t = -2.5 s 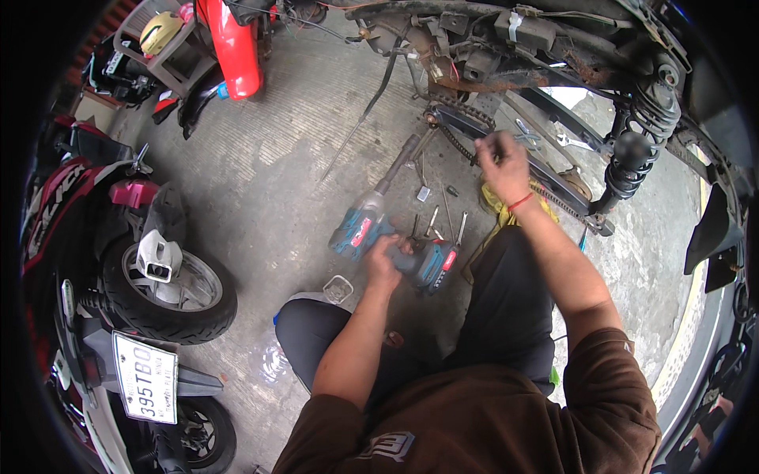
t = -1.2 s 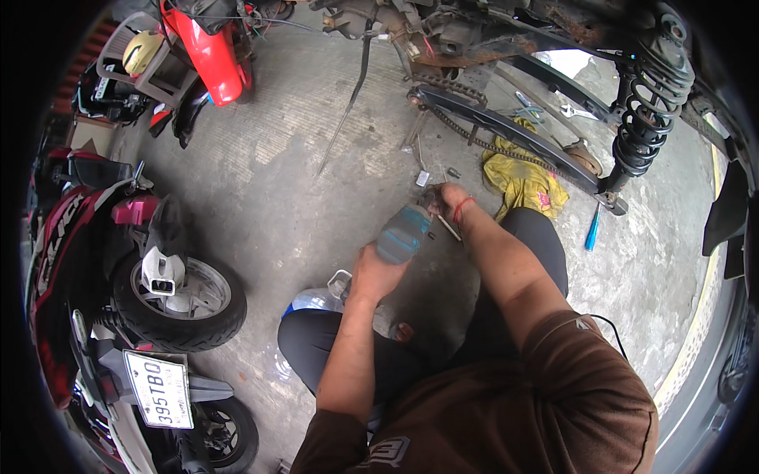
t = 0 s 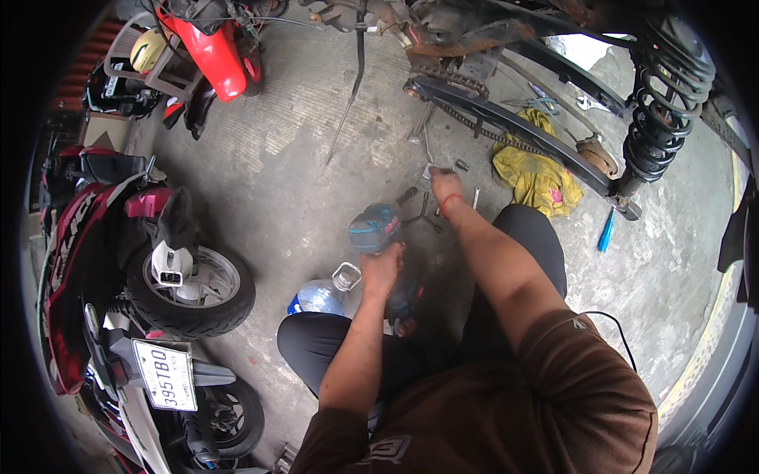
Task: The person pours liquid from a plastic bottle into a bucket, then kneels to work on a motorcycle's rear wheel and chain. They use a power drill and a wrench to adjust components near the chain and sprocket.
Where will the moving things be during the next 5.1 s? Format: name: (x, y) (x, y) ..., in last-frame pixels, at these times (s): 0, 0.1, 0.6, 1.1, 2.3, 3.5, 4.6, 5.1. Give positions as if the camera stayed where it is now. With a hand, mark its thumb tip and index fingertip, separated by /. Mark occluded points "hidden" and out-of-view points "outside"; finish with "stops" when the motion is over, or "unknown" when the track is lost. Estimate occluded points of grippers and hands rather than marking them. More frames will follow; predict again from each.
teal cordless impact wrench: (379, 235) (381, 234) (385, 231) (372, 222) (354, 215) (344, 212) stops
left hand: (398, 245)/(399, 248) (400, 243)/(401, 246) (403, 243)/(403, 246) (397, 225)/(391, 221) (384, 219)/(375, 221) (408, 102)/(411, 98) (413, 94)/(410, 94) (415, 97)/(401, 80)
right hand: (429, 171)/(429, 172) (419, 141)/(413, 143) (416, 92)/(406, 94) (438, 102)/(445, 102) (478, 119)/(507, 89) (475, 117)/(500, 103) stops

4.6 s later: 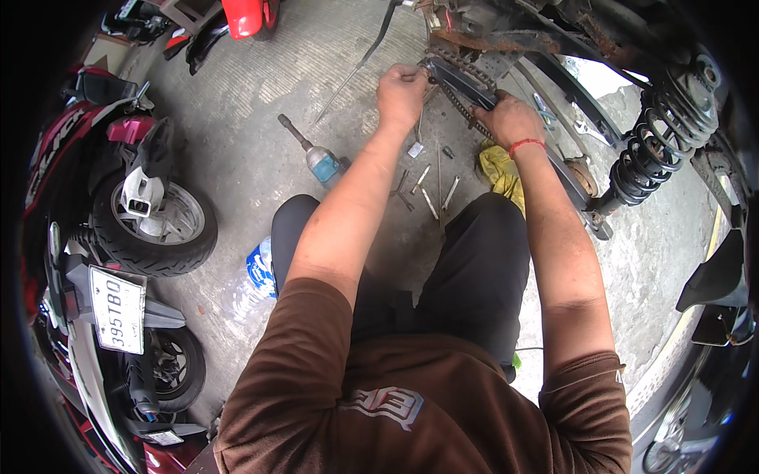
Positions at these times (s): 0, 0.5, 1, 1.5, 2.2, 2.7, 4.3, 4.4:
left hand: (424, 73)/(420, 72) (425, 76)/(417, 57) (427, 68)/(414, 54) (418, 75)/(405, 72) (414, 68)/(405, 74) (429, 75)/(416, 74) (418, 62)/(411, 67) (417, 61)/(410, 67)
right hand: (475, 108)/(501, 103) (474, 108)/(502, 106) (476, 107)/(505, 101) (468, 109)/(492, 115) (466, 110)/(485, 106) (475, 119)/(506, 104) (590, 157)/(598, 137) (590, 156)/(597, 135)

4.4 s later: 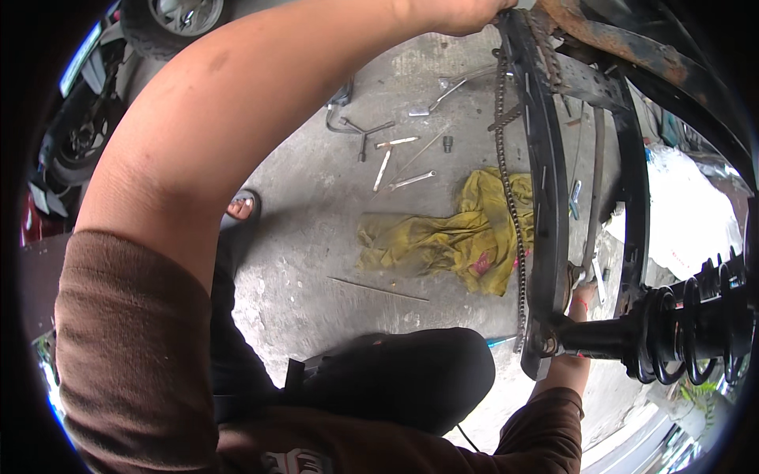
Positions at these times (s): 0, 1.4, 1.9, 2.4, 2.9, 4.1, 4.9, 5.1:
silver adjustable wrench: (599, 280) hidden (555, 364) (533, 283) (447, 75) (467, 63) (436, 55) (464, 81)
left hand: (500, 11)/(488, 16) (507, 6)/(494, 13) (473, 45)/(464, 29) (478, 149)/(495, 158) (447, 88)/(467, 100) (467, 63)/(475, 87) (447, 49)/(462, 74) (464, 69)/(472, 94)
right hand: (571, 285)/(594, 275) (561, 291)/(565, 297) (545, 366)/(541, 360) (501, 340)/(520, 318) (484, 88)/(528, 90) (530, 162)/(559, 159) stops

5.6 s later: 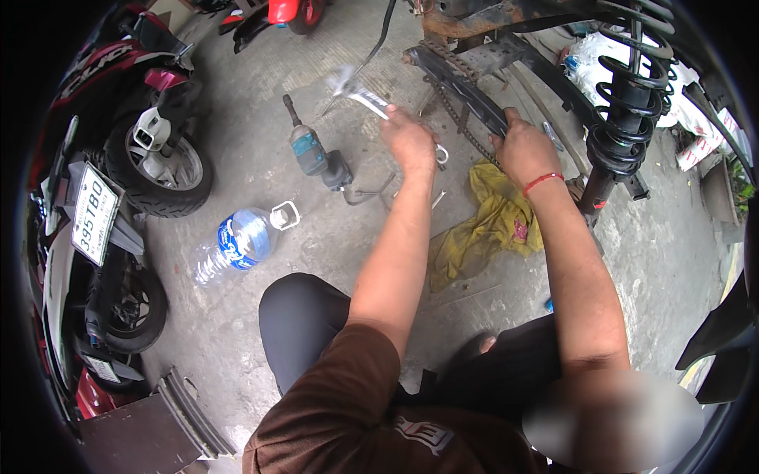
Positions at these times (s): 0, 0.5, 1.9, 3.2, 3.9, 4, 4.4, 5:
silver adjustable wrench: (384, 111) (411, 113) (404, 114) (367, 116) (375, 118) (395, 117) (426, 113) (372, 123)
left hand: (392, 106)/(407, 115) (392, 106)/(413, 117) (401, 101)/(420, 114) (381, 103)/(407, 111) (390, 104)/(412, 114) (401, 103)/(422, 115) (413, 108)/(431, 122) (383, 105)/(409, 112)

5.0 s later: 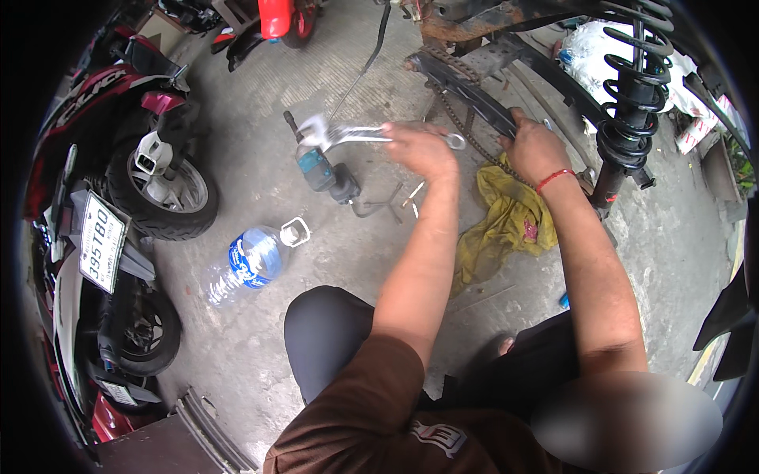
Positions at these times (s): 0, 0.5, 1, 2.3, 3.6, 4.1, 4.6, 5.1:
silver adjustable wrench: (377, 135) (427, 120) (398, 124) (398, 139) (411, 123) (423, 124) (420, 155) (468, 201)
left hand: (387, 117)/(413, 122) (422, 111)/(441, 125) (399, 120)/(418, 129) (398, 132)/(418, 139) (399, 114)/(420, 121) (410, 113)/(428, 125) (428, 149)/(435, 156) (403, 70)/(398, 77)

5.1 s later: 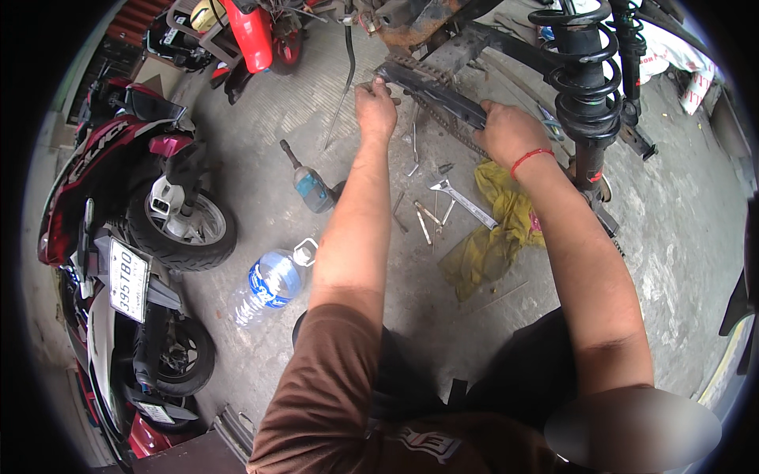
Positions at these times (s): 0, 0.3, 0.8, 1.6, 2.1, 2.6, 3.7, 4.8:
silver adjustable wrench: (465, 203) (465, 203) (465, 203) (465, 203) (458, 200) (444, 212) (300, 177) (305, 176)
left hand: (378, 82)/(377, 90) (369, 76)/(384, 87) (368, 75)/(384, 85) (363, 86)/(384, 98) (492, 213)/(473, 220) (464, 214)/(461, 219) (351, 142)/(375, 137) (358, 140)/(380, 140)

